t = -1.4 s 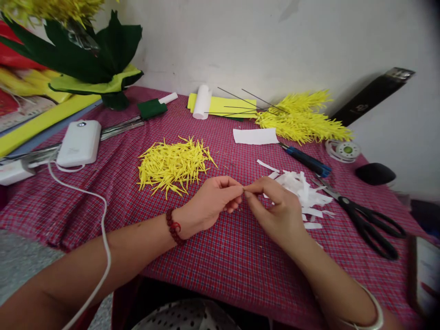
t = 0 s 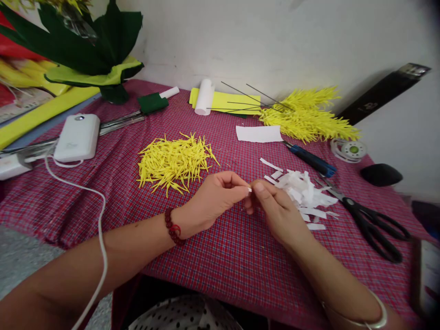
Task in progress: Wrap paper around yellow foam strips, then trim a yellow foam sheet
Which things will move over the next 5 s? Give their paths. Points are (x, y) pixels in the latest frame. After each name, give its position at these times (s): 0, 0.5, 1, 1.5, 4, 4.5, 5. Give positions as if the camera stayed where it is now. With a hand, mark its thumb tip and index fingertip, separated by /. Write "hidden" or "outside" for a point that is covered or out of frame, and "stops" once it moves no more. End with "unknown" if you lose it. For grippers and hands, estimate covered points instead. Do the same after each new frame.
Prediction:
left hand: (251, 191)/(248, 195) (251, 193)/(244, 192) (246, 184)/(241, 191) (246, 191)/(241, 196) unknown
right hand: (253, 183)/(250, 205) (247, 186)/(249, 208) (247, 186)/(248, 199) (251, 183)/(252, 200) (243, 189)/(247, 195) (241, 189)/(246, 196) (243, 189)/(250, 192)

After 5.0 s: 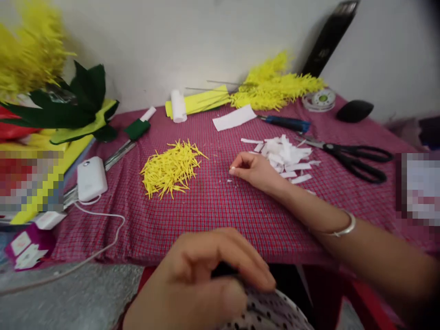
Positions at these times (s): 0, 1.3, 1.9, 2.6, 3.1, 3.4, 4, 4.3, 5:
left hand: (241, 262)/(252, 268) (232, 161)/(231, 174) (236, 165)/(248, 158) (262, 199)/(268, 192) (256, 196)/(255, 201) (244, 179)/(253, 181) (244, 171)/(244, 182) (256, 185)/(249, 196) (257, 197)/(253, 198)
right hand: (229, 170)/(235, 170) (231, 156)/(236, 173) (236, 150)/(242, 169) (234, 161)/(239, 167) (234, 165)/(237, 170) (250, 149)/(254, 155) (242, 159)/(242, 165) (237, 167)/(237, 173) (235, 171)/(234, 176)

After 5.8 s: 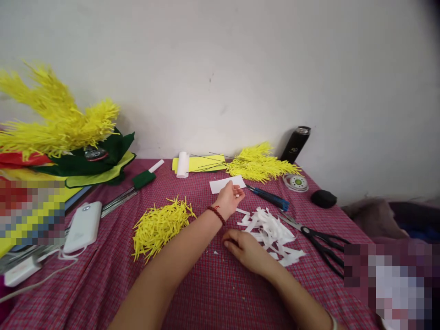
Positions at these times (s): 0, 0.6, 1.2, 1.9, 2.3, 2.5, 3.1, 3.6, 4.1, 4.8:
pile of white paper strips: (269, 231) (269, 231) (269, 231) (273, 232) (278, 227) (278, 231) (284, 219) (282, 223) stops
left hand: (231, 181)/(238, 184) (194, 186)/(193, 188) (198, 203)/(196, 206) (256, 228)/(247, 215) (272, 257)/(269, 245) (268, 246)/(268, 240) (269, 219)/(268, 213) (205, 204)/(210, 207) (191, 207)/(192, 211) (193, 212)/(193, 211)
right hand: (227, 243)/(222, 246) (227, 236)/(225, 242) (228, 242)/(225, 245) (281, 273)/(275, 263) (276, 252)/(273, 254) (275, 264)/(271, 254) (273, 239)/(274, 239) (217, 226)/(218, 232) (203, 223)/(203, 228) (205, 224)/(204, 226)

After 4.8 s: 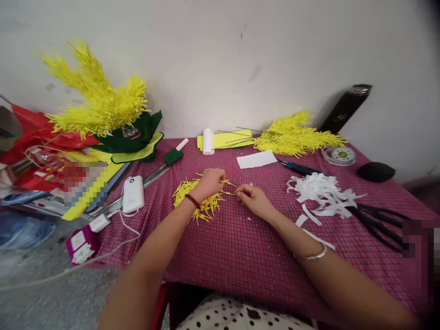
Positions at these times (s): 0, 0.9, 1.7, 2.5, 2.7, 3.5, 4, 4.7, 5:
small twisted yellow strip: (230, 184) (244, 194) (236, 192) (239, 190) (239, 189) (243, 188) (249, 195) (244, 205) (247, 205)
left hand: (224, 183)/(225, 182) (244, 188)/(239, 201) (245, 192)/(243, 195) (246, 192)/(239, 200) (245, 193)/(240, 200) (249, 195)/(244, 192) (251, 203)/(246, 205) (252, 197)/(253, 197) (253, 199)/(255, 199)
right hand: (237, 193)/(236, 195) (245, 199)/(245, 204) (247, 197)/(246, 202) (244, 196)/(248, 202) (243, 197)/(248, 202) (245, 196)/(247, 199) (251, 190)/(250, 190) (250, 191)/(241, 191) (249, 192)/(245, 197)

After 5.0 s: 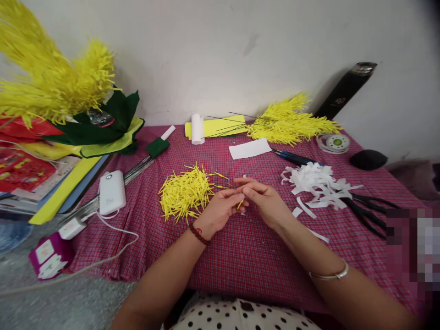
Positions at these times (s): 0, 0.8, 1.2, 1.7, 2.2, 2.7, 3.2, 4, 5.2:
small twisted yellow strip: (241, 203) (242, 197) (249, 194) (249, 193) (250, 192) (245, 184) (239, 192) (238, 191) (239, 195)
left hand: (248, 196)/(249, 195) (246, 195)/(248, 196) (252, 201)/(253, 205) (248, 196)/(247, 200) (251, 199)/(247, 204) (247, 193)/(234, 205) (239, 186)/(235, 199) (240, 186)/(235, 196) (237, 195)/(237, 199)
right hand: (243, 189)/(239, 193) (243, 186)/(239, 191) (247, 182)/(251, 190) (242, 188)/(241, 193) (250, 181)/(250, 187) (242, 190)/(244, 197) (240, 194)/(243, 203) (242, 193)/(240, 196) (243, 195)/(238, 197)

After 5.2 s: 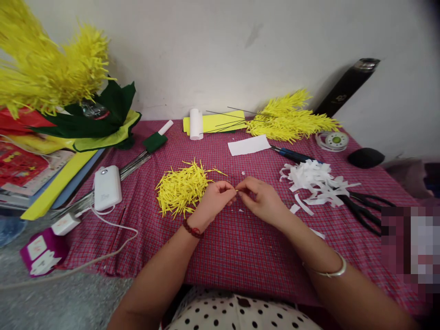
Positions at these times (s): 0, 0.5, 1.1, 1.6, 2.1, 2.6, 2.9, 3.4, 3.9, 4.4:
small twisted yellow strip: (237, 192) hidden hidden (237, 186) (234, 200) (242, 197) (246, 196) (243, 185) (235, 193) (235, 185)
left hand: (236, 192)/(235, 196) (237, 194)/(234, 199) (236, 195)/(236, 198) (237, 189)/(234, 192) (241, 191)/(239, 192) (245, 193)/(244, 194) (249, 197)/(246, 200) (247, 194)/(244, 195) (234, 181)/(219, 199) (228, 179)/(228, 192)
right hand: (241, 192)/(236, 194) (242, 194)/(240, 197) (243, 193)/(245, 198) (242, 187)/(237, 189) (238, 187)/(229, 188) (242, 183)/(239, 189) (244, 182)/(245, 188) (247, 179)/(234, 184) (234, 195)/(240, 205) (242, 185)/(242, 195)

